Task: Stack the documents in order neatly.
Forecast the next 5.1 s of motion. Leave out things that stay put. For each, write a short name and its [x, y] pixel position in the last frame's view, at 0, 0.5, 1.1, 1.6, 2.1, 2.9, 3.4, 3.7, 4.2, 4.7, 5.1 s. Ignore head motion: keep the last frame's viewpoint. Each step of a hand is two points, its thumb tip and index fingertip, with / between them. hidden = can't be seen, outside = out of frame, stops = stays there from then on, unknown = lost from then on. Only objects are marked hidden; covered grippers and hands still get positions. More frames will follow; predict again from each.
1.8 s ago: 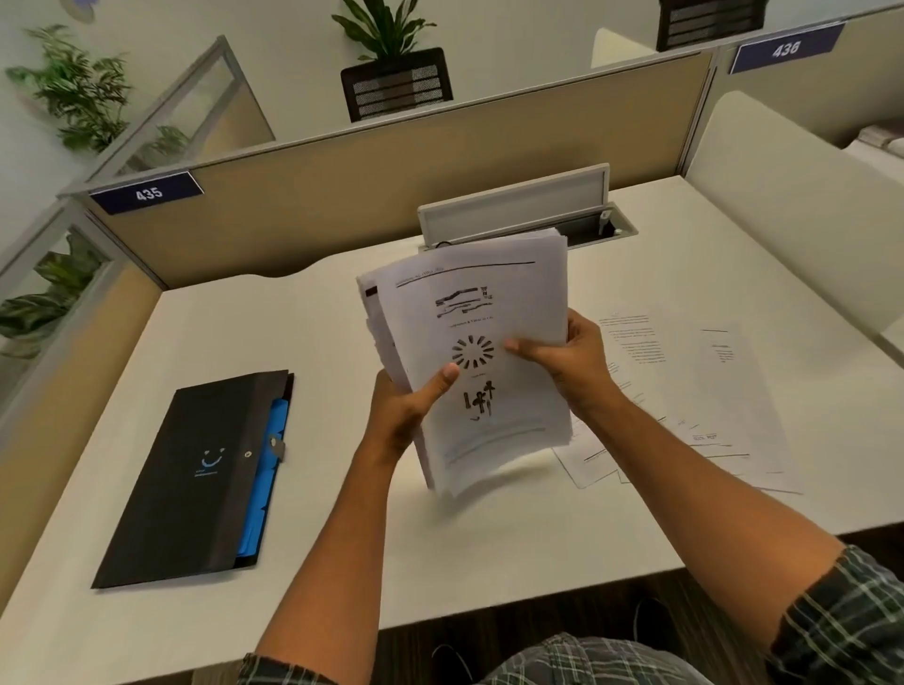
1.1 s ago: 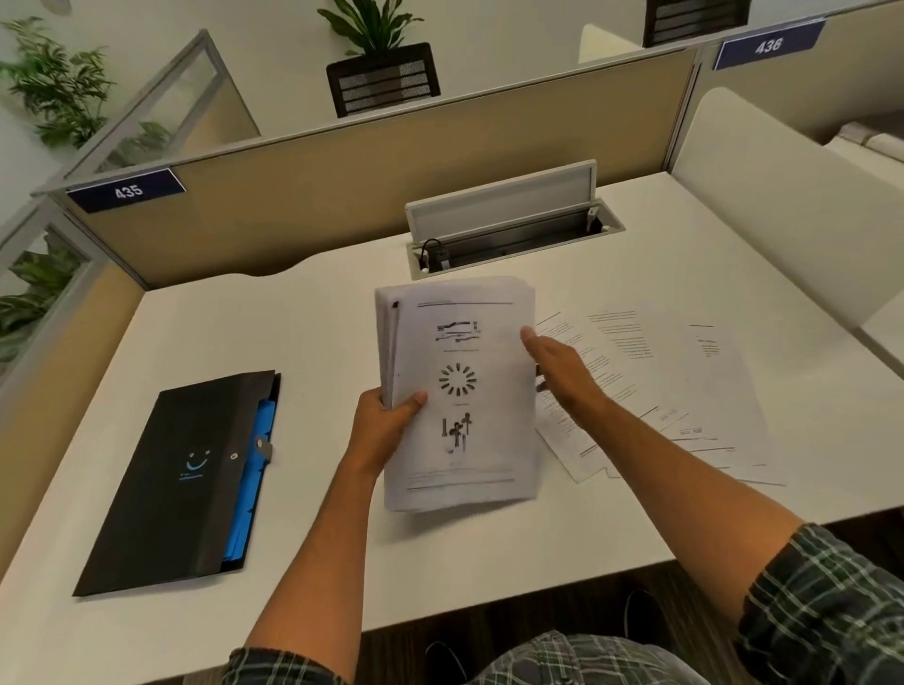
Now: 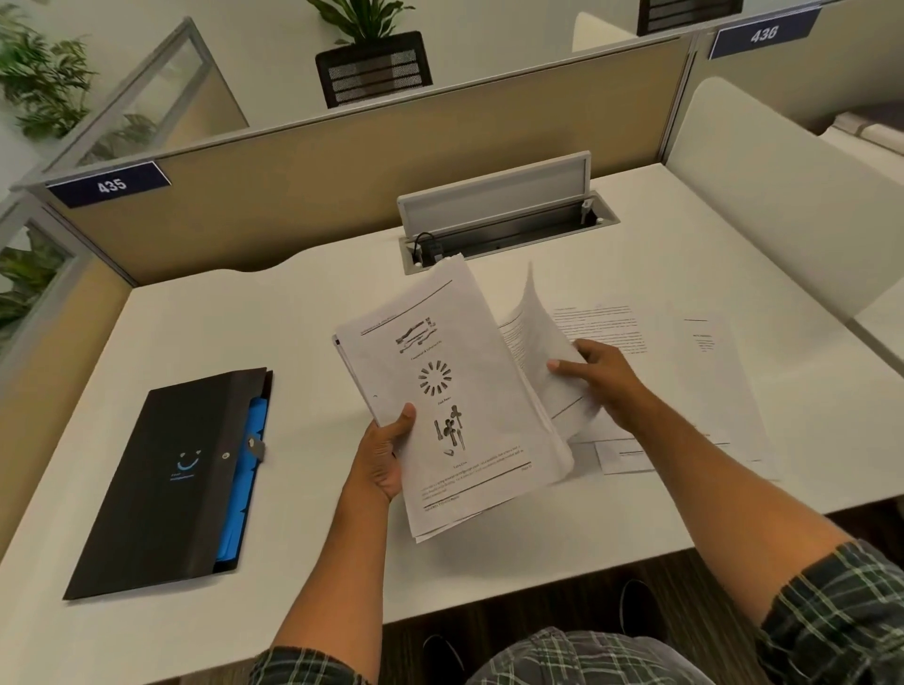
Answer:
stack of printed papers: [449, 398] [454, 394] [446, 360] [452, 369] [450, 382] [475, 433] [473, 459] [473, 449] [446, 435] [428, 430] [416, 440]
densely printed text sheet: [544, 360] [506, 328] [514, 241] [450, 276] [459, 291] hidden hidden hidden hidden hidden hidden
half-page text document: [621, 353] [621, 353] [621, 353] [621, 353] [621, 353] [621, 353] [617, 372] [618, 366] [574, 313] [547, 321] [518, 399]
left hand: [417, 408]/[417, 395] [429, 410]/[430, 401] [412, 370]/[405, 355] [412, 373]/[410, 356] [417, 389]/[417, 372] [442, 398]/[431, 385] [440, 434]/[430, 427] [437, 432]/[429, 419] [406, 420]/[395, 407] [391, 414]/[379, 401] [400, 398]/[392, 385]
right hand: [549, 368]/[558, 368] [518, 390]/[497, 384] [506, 363]/[498, 331] [489, 373]/[491, 329] [497, 391]/[497, 349] [514, 377]/[524, 351] [631, 392]/[704, 391] [639, 394]/[687, 390] [619, 352]/[623, 357] [593, 345]/[597, 352] [551, 395]/[549, 386]

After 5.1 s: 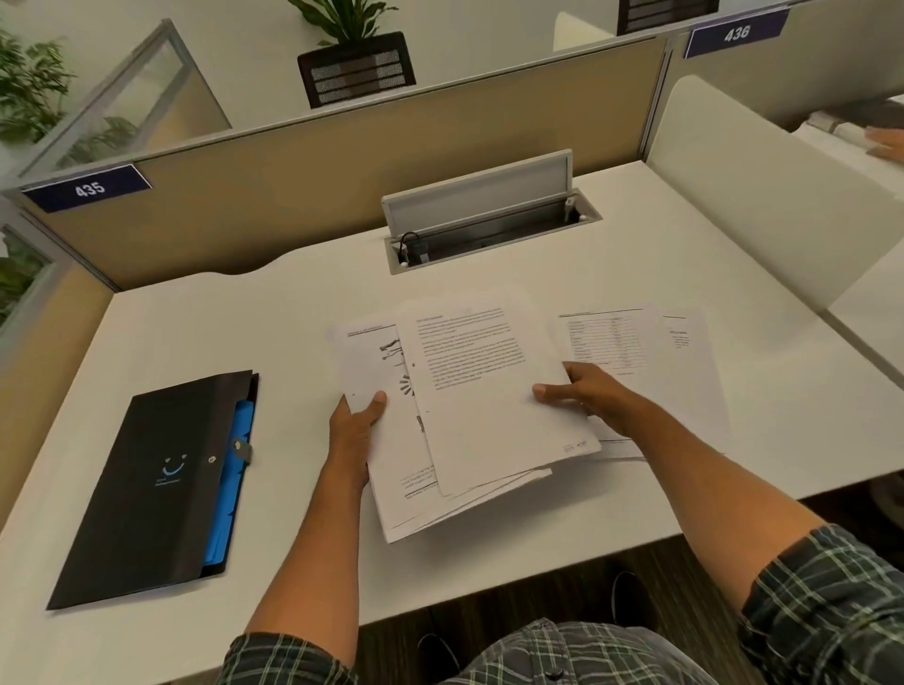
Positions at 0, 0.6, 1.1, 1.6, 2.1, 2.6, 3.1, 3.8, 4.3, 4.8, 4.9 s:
stack of printed papers: [403, 438] [472, 394] [458, 381] [449, 374] [450, 375] [443, 400] [443, 386] [453, 374] [466, 399] [476, 388] [475, 384]
sheet with printed table: [619, 367] [619, 367] [619, 367] [619, 367] [619, 367] [610, 379] [587, 344] hidden hidden hidden hidden
sheet with bubble diagram: [692, 381] [692, 381] [692, 381] [692, 381] [692, 381] [692, 381] [692, 381] [692, 381] [638, 379] [636, 372] [637, 368]
left hand: [386, 396]/[378, 383] [373, 347]/[414, 348] [439, 398]/[425, 372] [434, 397]/[423, 364] [422, 373]/[409, 373] [419, 399]/[405, 392] [413, 397]/[406, 376] [424, 390]/[420, 373] [436, 396]/[424, 377] [448, 384]/[428, 352] [446, 381]/[425, 345]
right hand: [535, 389]/[534, 381] [494, 367]/[500, 344] [497, 376]/[495, 343] [488, 381]/[483, 348] [539, 354]/[543, 344] [620, 393]/[692, 384] [604, 366]/[615, 361] [517, 386]/[502, 370] [644, 394]/[699, 385] [645, 397]/[705, 400] [656, 391]/[702, 395]

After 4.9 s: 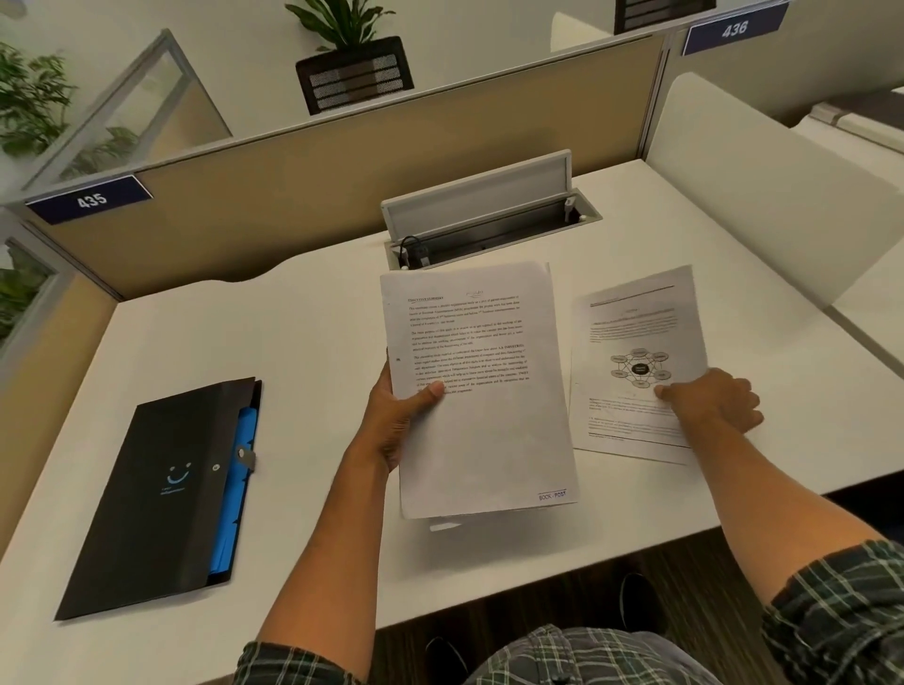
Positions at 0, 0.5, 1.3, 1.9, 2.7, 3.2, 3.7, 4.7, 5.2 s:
stack of printed papers: [477, 388] [464, 357] [445, 355] [465, 330] [460, 361] [465, 377] [467, 374] [482, 378] [433, 341]
sheet with bubble diagram: [640, 370] [581, 315] hidden hidden hidden hidden hidden hidden hidden
left hand: [447, 386]/[426, 350] [431, 369]/[427, 339] [411, 367]/[405, 352] [419, 349]/[413, 323] [418, 371]/[416, 351] [426, 390]/[410, 366] [438, 386]/[419, 351] [442, 364]/[434, 336] [379, 358]/[371, 344]
right hand: [660, 392]/[707, 394] [576, 329]/[589, 318] [524, 332]/[489, 331] [500, 331]/[502, 288] [502, 360]/[500, 321] [506, 397]/[503, 370] [505, 416]/[498, 377] [515, 411]/[510, 381] [532, 361]/[530, 353]

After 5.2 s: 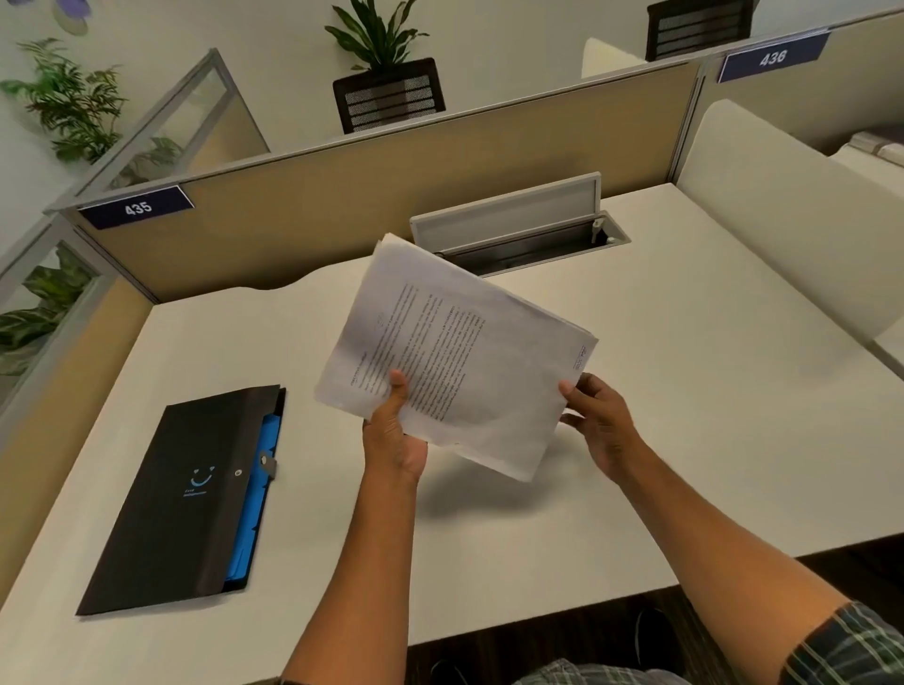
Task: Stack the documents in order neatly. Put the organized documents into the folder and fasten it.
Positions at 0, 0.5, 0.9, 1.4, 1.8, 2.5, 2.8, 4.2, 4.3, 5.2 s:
stack of printed papers: [459, 360] [474, 408] [496, 398] [487, 394] [486, 404] [478, 398] [469, 426] [406, 446] [407, 445] [393, 475]
black and blue expanding folder: [191, 496] [191, 496] [191, 496] [191, 496] [191, 496] [191, 496] [191, 496] [198, 486] [197, 487] [215, 483]
left hand: [406, 375]/[398, 360] [424, 406]/[421, 395] [399, 422]/[402, 421] [424, 420]/[405, 390] [430, 427]/[409, 395] [416, 376]/[410, 378] [421, 364]/[410, 361] [272, 488]/[213, 479] [276, 492]/[213, 480] [216, 473]/[224, 487]
right hand: [559, 385]/[556, 376] [534, 396]/[538, 377] [569, 391]/[566, 369] [556, 385]/[558, 353] [549, 410]/[549, 372] [514, 366]/[526, 361] [486, 409]/[477, 394] [434, 441]/[434, 418] [433, 441]/[435, 418] [418, 465]/[415, 439]

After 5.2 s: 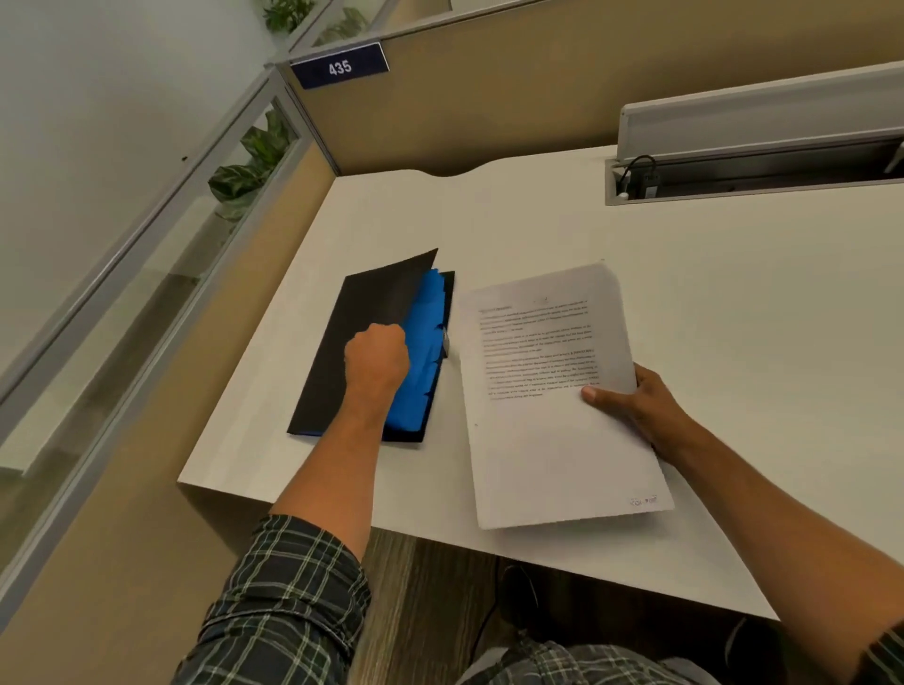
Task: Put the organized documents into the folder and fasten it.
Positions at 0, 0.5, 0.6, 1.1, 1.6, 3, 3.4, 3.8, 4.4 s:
stack of printed papers: [558, 398] [574, 392] [589, 380] [716, 286] [660, 345] [603, 354] [606, 357] [624, 376] [632, 296]
black and blue expanding folder: [377, 353] [419, 367] [427, 369] [485, 390] [513, 371] [573, 377] [584, 378] [584, 391] [644, 340]
left hand: [383, 345]/[387, 359] [418, 334]/[413, 354] [428, 337]/[424, 357] [499, 359]/[490, 382] [508, 340]/[513, 355] [583, 334]/[579, 351] [595, 334]/[589, 347] [610, 348]/[607, 361] [569, 284]/[584, 298]
right hand: [584, 396]/[582, 368] [597, 388]/[595, 365] [617, 383]/[617, 360] [725, 310]/[751, 288] [691, 344]/[694, 315] [627, 359]/[625, 330] [620, 361]/[629, 332] [665, 365]/[717, 332] [776, 243]/[750, 254]

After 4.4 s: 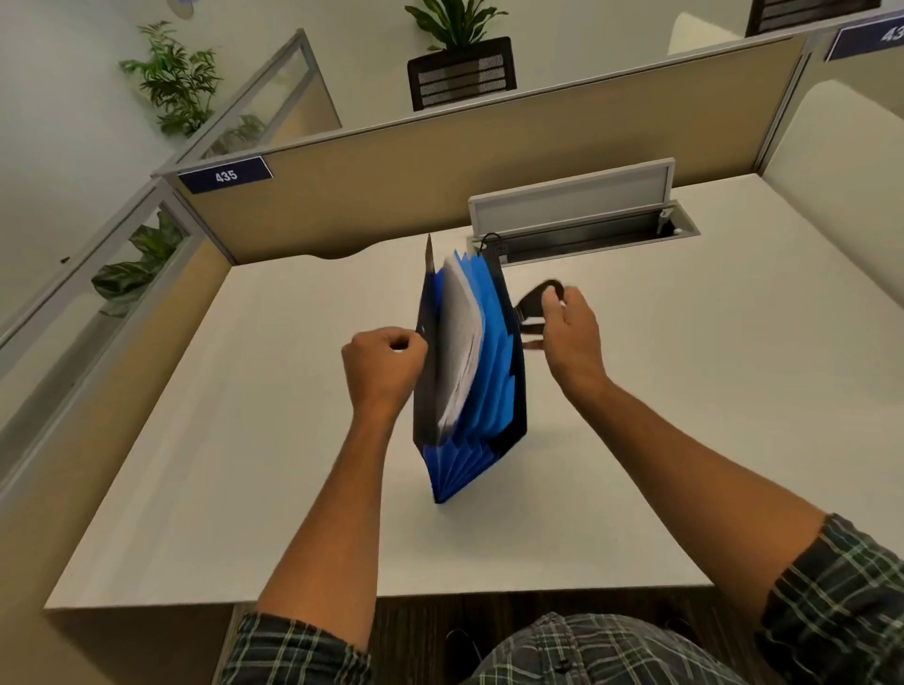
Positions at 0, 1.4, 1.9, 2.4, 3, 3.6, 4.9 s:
black and blue expanding folder: [466, 374] [508, 409] [505, 416] [505, 415] [506, 416] [503, 417] [430, 325]
left hand: [413, 339]/[426, 349] [516, 423]/[500, 386] [520, 471]/[507, 411] [520, 473]/[510, 413] [520, 474]/[530, 399] [513, 457]/[446, 399] [380, 332]/[382, 334]
right hand: [549, 294]/[539, 303] [597, 351]/[587, 359] [556, 413]/[558, 386] [554, 422]/[557, 405] [549, 421]/[546, 394] [559, 427]/[574, 404] [478, 357]/[489, 335]

